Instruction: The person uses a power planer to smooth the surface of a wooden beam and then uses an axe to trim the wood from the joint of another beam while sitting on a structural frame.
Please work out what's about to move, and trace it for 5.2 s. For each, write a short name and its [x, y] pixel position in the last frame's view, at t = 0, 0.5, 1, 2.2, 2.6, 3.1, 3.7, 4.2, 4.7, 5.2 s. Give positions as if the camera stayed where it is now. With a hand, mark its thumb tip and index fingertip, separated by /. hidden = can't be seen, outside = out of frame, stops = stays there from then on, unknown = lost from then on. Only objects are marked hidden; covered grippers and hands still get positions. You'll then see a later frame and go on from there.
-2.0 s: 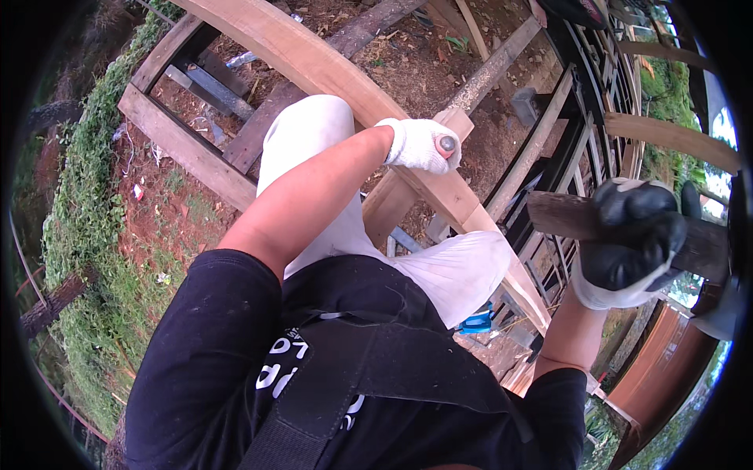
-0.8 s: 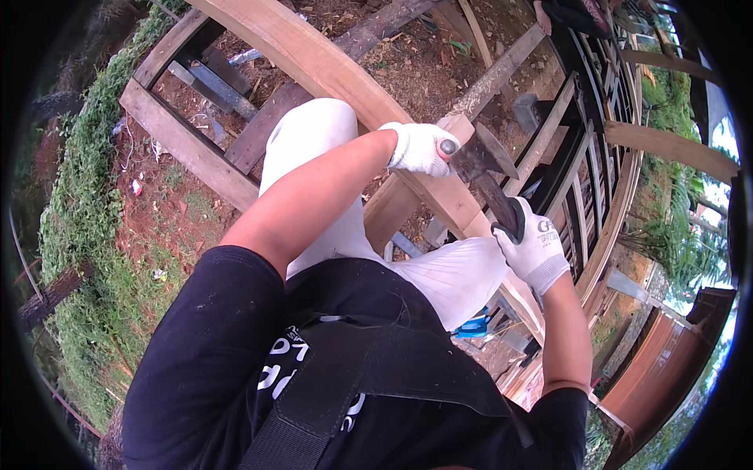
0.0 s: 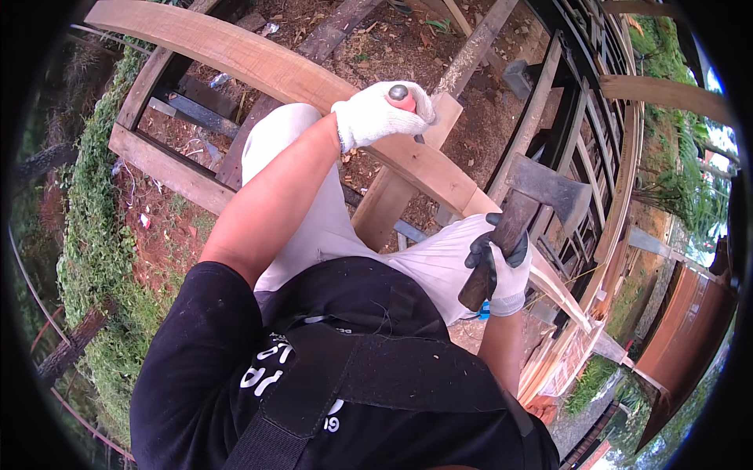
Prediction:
axe with dark wooden handle: [518, 220] [497, 218] [649, 240] [469, 178] [516, 255] [503, 257] [521, 262] [497, 210] [501, 207] [502, 203]
chisel with orange handle: [406, 108] [420, 132] [429, 145] [426, 142] [431, 111] [460, 161] [466, 175] stops
left hand: [427, 127]/[429, 117] [430, 157]/[433, 150] [432, 167]/[436, 158] [431, 164]/[438, 158] [439, 112]/[441, 104] [470, 178]/[472, 168] [470, 195]/[473, 189] stops
right hand: [489, 242]/[494, 219] [477, 240]/[479, 220] [599, 237]/[613, 181] [479, 222]/[489, 198] [491, 275]/[496, 257] [485, 274]/[482, 265] [498, 277]/[505, 262] [502, 245]/[517, 222] [511, 238]/[523, 213] [516, 239]/[525, 217]

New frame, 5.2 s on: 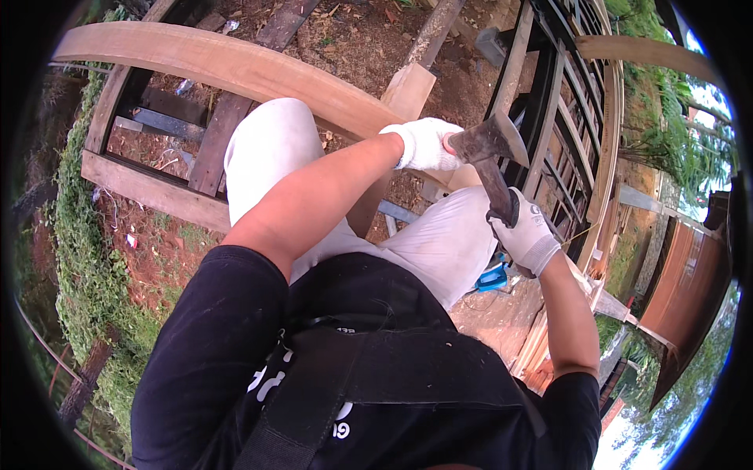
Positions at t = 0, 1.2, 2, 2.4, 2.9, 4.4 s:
axe with dark wooden handle: [488, 172] [506, 236] [497, 227] [477, 220] [482, 219] [521, 191]
chisel with orange handle: [448, 145] [386, 106] [374, 97] [379, 96] [417, 144] [509, 184]
left hand: [457, 164]/[457, 157] [413, 93]/[401, 87] [398, 76]/[386, 70] [404, 78]/[390, 74] [422, 144]/[431, 135] [430, 126]/[423, 113]
right hand: [508, 210]/[516, 185] [488, 249]/[483, 241] [488, 230]/[484, 223] [467, 223]/[463, 219] [464, 220]/[472, 215] [508, 198]/[510, 190]

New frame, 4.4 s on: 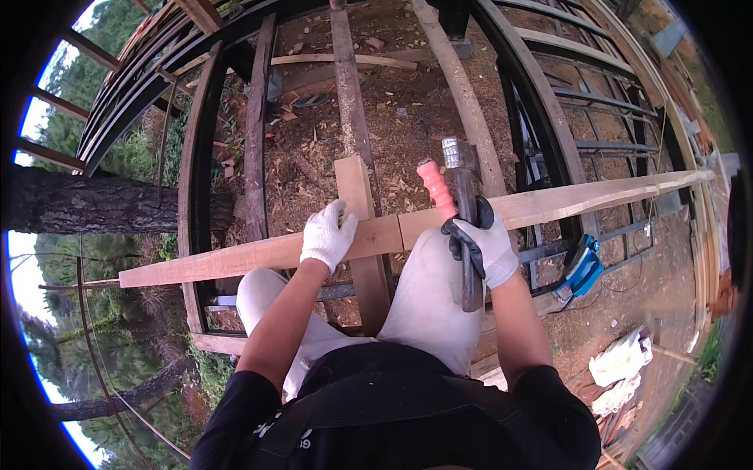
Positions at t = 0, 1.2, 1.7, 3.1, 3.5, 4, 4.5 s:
axe with dark wooden handle: [466, 200] [496, 155] [497, 156] [472, 121] stops
chisel with orange handle: [445, 206] [489, 153] stops
left hand: [352, 215]/[344, 208] [355, 223]/[351, 221] [353, 223]/[352, 218] [353, 226]/[353, 217] [353, 225]/[353, 218] [347, 220]/[346, 220] [347, 220]/[345, 220]
right hand: [451, 222]/[458, 207] [487, 153]/[500, 157] [484, 157]/[505, 160] [465, 127]/[484, 124] [470, 128]/[475, 123] [607, 252]/[622, 261] [581, 270]/[587, 273]

